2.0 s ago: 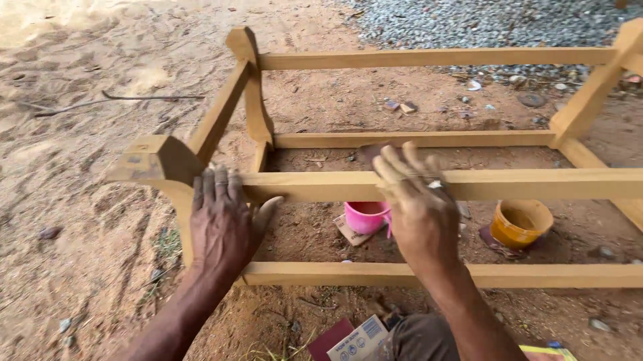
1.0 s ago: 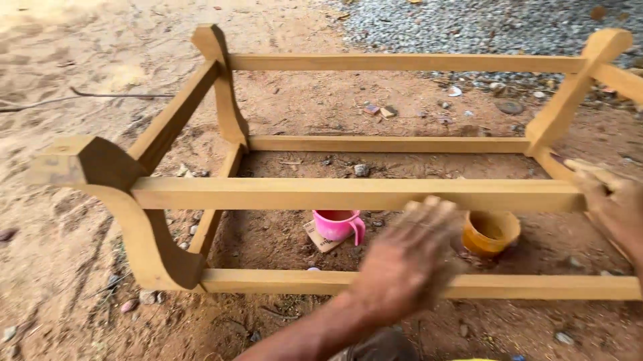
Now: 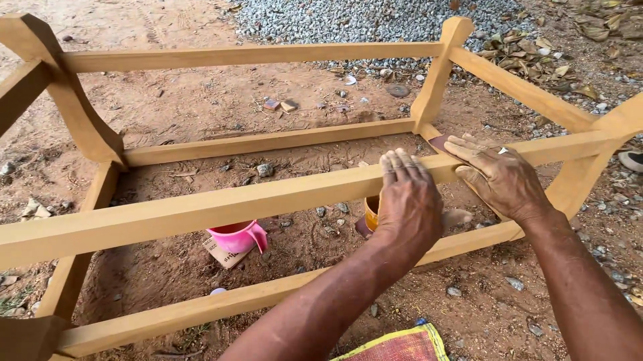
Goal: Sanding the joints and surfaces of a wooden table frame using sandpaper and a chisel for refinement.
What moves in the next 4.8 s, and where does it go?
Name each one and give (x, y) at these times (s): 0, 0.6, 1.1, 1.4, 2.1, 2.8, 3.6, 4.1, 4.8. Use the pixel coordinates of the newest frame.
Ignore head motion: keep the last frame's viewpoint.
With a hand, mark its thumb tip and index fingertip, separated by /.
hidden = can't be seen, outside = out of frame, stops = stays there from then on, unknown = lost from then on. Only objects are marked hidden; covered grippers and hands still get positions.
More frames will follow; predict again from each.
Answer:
small maroon sandpaper piece: (444, 145) (482, 140) (491, 139) (492, 139) (515, 203) (161, 263) (72, 263) (4, 263) outside
left hand: (469, 215)/(412, 156) (568, 202)/(546, 168) (534, 198)/(501, 153) (450, 195)/(464, 150) (248, 230)/(297, 227) (204, 196)/(210, 165) (204, 184)/(219, 183) (217, 175)/(226, 148) (207, 162)/(214, 163)
right hand: (458, 171)/(451, 143) (505, 156)/(500, 152) (511, 158)/(499, 141) (508, 158)/(496, 143) (522, 203)/(532, 184) (216, 246)/(209, 224) (120, 257)/(87, 252) (206, 207)/(166, 167) outside

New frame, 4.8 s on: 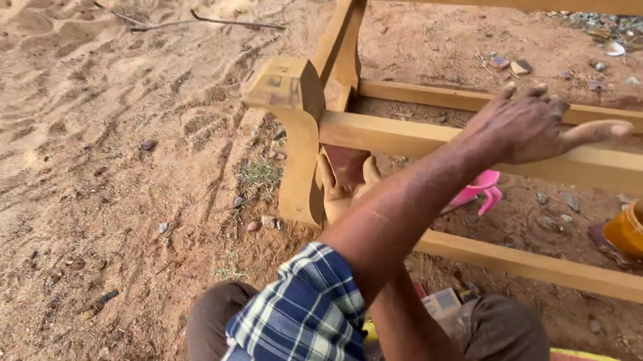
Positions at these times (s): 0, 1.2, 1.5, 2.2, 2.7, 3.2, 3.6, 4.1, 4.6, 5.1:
small maroon sandpaper piece: (347, 165) (544, 259) (604, 290) (642, 318) (497, 256) (452, 230) (392, 224) (392, 224) (385, 222) (378, 220)
left hand: (613, 136)/(556, 134) (455, 273)/(412, 227) (520, 293)/(480, 243) (406, 264)/(380, 217) (371, 274)/(353, 232) (362, 263)/(336, 230) (361, 250)/(346, 240) (333, 227)/(325, 229) (337, 224)/(327, 228) (343, 230)/(341, 213)
right hand: (382, 175)/(372, 155) (585, 274)/(558, 248) (642, 317)/(620, 287) outside (513, 266)/(518, 253) (453, 246)/(459, 223) (375, 240)/(382, 224) (377, 241)/(383, 221) (417, 236)/(416, 227) (371, 243)/(373, 219)

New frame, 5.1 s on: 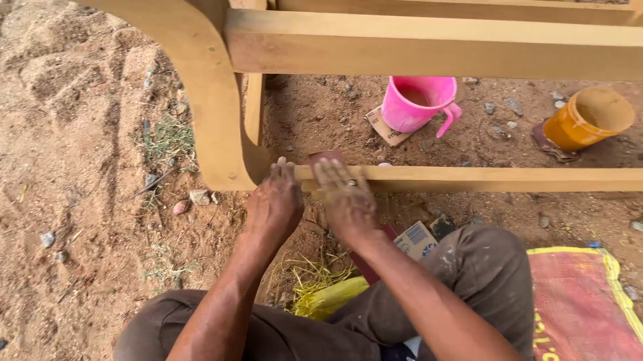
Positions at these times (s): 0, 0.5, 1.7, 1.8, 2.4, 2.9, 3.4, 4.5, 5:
small maroon sandpaper piece: (327, 163) (370, 163) (462, 170) (408, 170) (467, 164) (492, 164) (501, 165) (447, 163) (402, 172)
left hand: (292, 184)/(284, 164) (303, 194)/(299, 168) (370, 217)/(352, 170) (385, 210)/(376, 169) (445, 201)/(447, 164) (466, 206)/(468, 166) (457, 203)/(468, 165) (409, 205)/(406, 163) (380, 215)/(368, 173)
right hand: (324, 190)/(321, 164) (353, 183)/(364, 159) (440, 189)/(453, 167) (410, 190)/(416, 165) (477, 185)/(475, 165) (498, 185)/(494, 168) (516, 183)/(509, 165) (453, 187)/(444, 167) (401, 193)/(404, 170)

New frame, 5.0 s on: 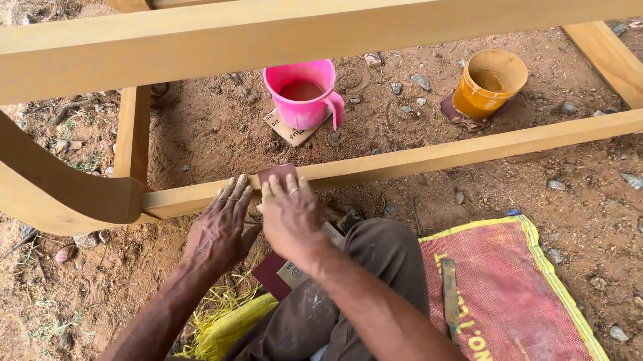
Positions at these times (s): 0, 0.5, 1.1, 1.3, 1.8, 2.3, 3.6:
small maroon sandpaper piece: (277, 178) (300, 166) (373, 153) (489, 136) (461, 140) (438, 143) (393, 141)
right hand: (280, 200)/(279, 175) (300, 190)/(304, 171) (382, 168)/(381, 157) (467, 150)/(461, 143) (445, 157)/(446, 147) (446, 157)/(443, 143) (411, 156)/(410, 132)

